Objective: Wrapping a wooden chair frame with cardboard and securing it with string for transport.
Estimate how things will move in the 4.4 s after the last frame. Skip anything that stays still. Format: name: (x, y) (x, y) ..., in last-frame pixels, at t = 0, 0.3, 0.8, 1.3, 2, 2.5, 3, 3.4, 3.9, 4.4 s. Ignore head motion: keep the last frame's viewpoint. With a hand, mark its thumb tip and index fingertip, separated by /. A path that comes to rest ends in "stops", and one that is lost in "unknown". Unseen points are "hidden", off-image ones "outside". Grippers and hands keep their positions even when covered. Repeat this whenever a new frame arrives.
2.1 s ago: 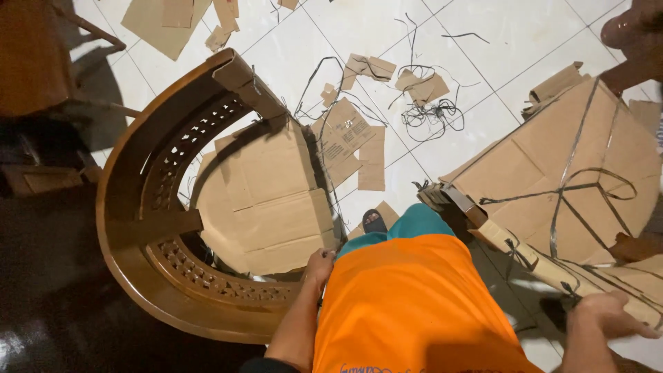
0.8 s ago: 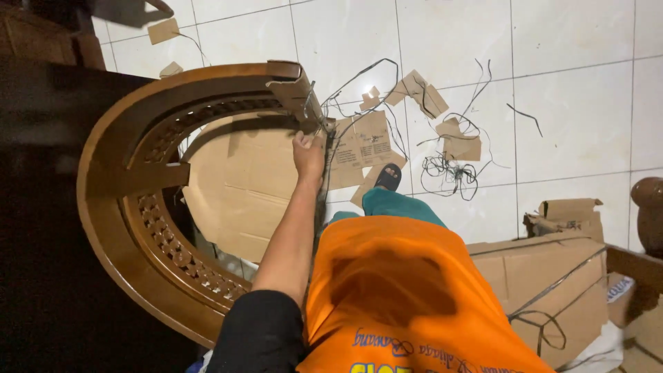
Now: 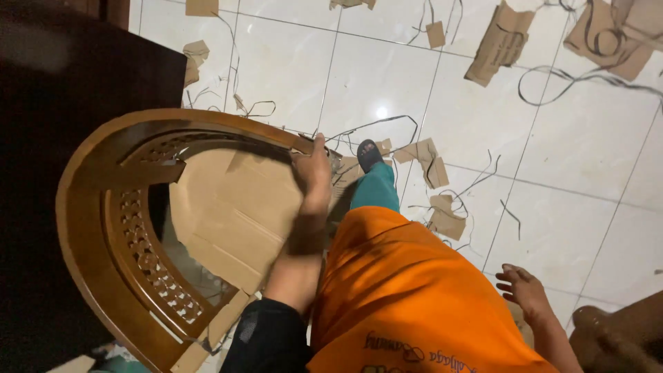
black tying string: (357, 128) (346, 121) (326, 120) (307, 134) (337, 108) stops
left hand: (319, 135)/(292, 153) (304, 118)/(304, 139) (302, 125)/(293, 130) (280, 126)/(281, 138) (367, 174)/(365, 181) (440, 57)/(446, 61) (440, 36)/(440, 44) (412, 30)/(417, 30) (353, 19)/(362, 24) (371, 18)/(377, 20)
right hand: (506, 265)/(502, 267) (524, 196)/(522, 202) (540, 106)/(520, 94) outside outside outside outside outside outside outside

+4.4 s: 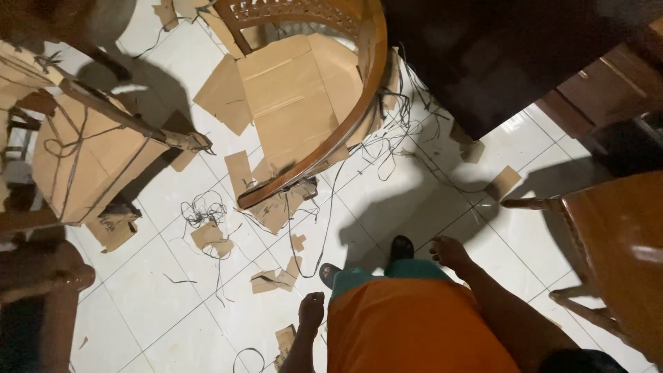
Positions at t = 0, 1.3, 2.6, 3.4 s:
curved wooden chair with cardboard-covered seat: (311, 93) (311, 93) (305, 113) (290, 121)
black tying string: (328, 220) (328, 220) (328, 220) (388, 34)
left hand: (321, 293)/(323, 296) (352, 287)/(357, 290) (343, 106)/(354, 134) outside
right hand: (433, 244)/(428, 243) (389, 155)/(381, 155) (376, 49)/(390, 46) (392, 31)/(388, 47)

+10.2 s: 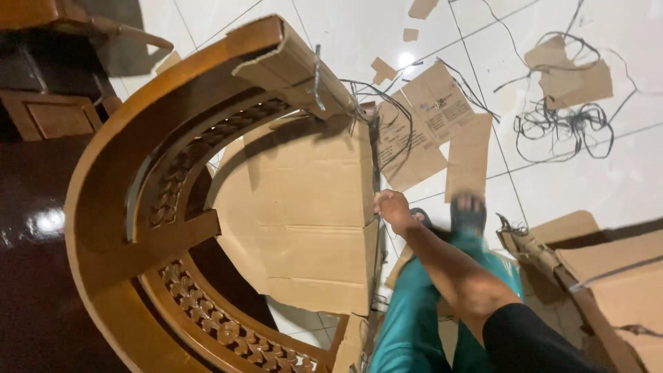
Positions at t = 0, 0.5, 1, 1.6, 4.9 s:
curved wooden chair with cardboard-covered seat: (233, 212) (233, 212) (233, 212) (224, 150) hidden
black tying string: (376, 186) (377, 157) (373, 123) (361, 101) (239, 144)
right hand: (381, 196)/(373, 203) (378, 172)/(376, 177) (380, 142)/(371, 147) (375, 111)/(361, 116) (237, 139)/(245, 141)

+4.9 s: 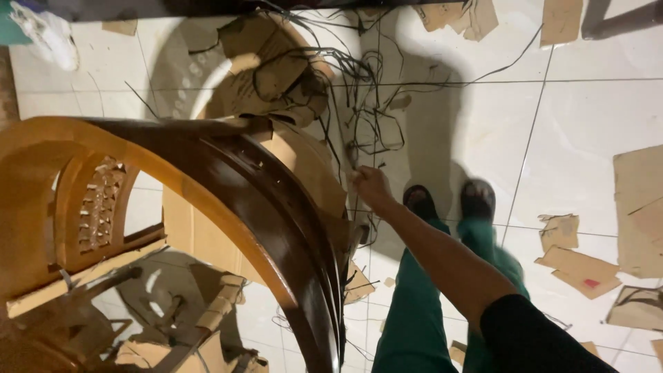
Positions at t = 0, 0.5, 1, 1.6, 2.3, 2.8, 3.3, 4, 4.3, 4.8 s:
curved wooden chair with cardboard-covered seat: hidden hidden (211, 211) (199, 213) (208, 215) hidden hidden (85, 184) (129, 196) (195, 223)
black tying string: (352, 171) (394, 214) (408, 221) (389, 227) (400, 226) (338, 165) (313, 117) (238, 97) (225, 93) (178, 95)
right hand: (357, 175)/(352, 180) (400, 188)/(393, 196) (409, 201)/(412, 209) (388, 204)/(396, 215) (399, 204)/(411, 211) (341, 168)/(342, 175) (314, 126)/(316, 132) (246, 96)/(244, 100) (231, 88)/(230, 96) (181, 99)/(183, 99)

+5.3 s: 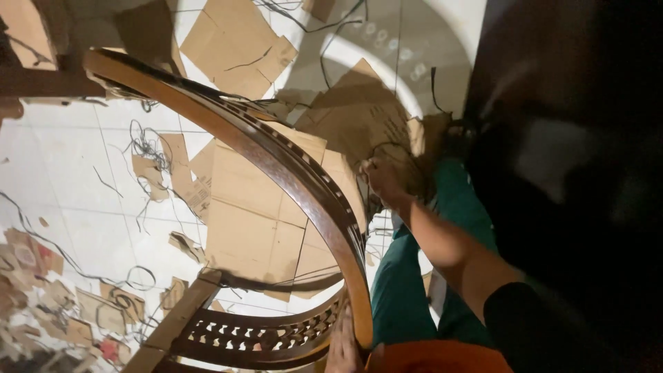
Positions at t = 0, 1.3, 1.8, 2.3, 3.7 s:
curved wooden chair with cardboard-covered seat: (264, 218) (238, 230) (205, 220) (166, 209) (150, 236)
black tying string: (365, 168) (301, 112) (272, 96) (256, 95) (201, 91)
left hand: (383, 340)/(346, 309) (375, 258)/(335, 249) unknown
right hand: (363, 166)/(361, 176) (304, 104)/(300, 107) (271, 91)/(272, 100) (257, 86)/(263, 95) (177, 96)/(186, 97)

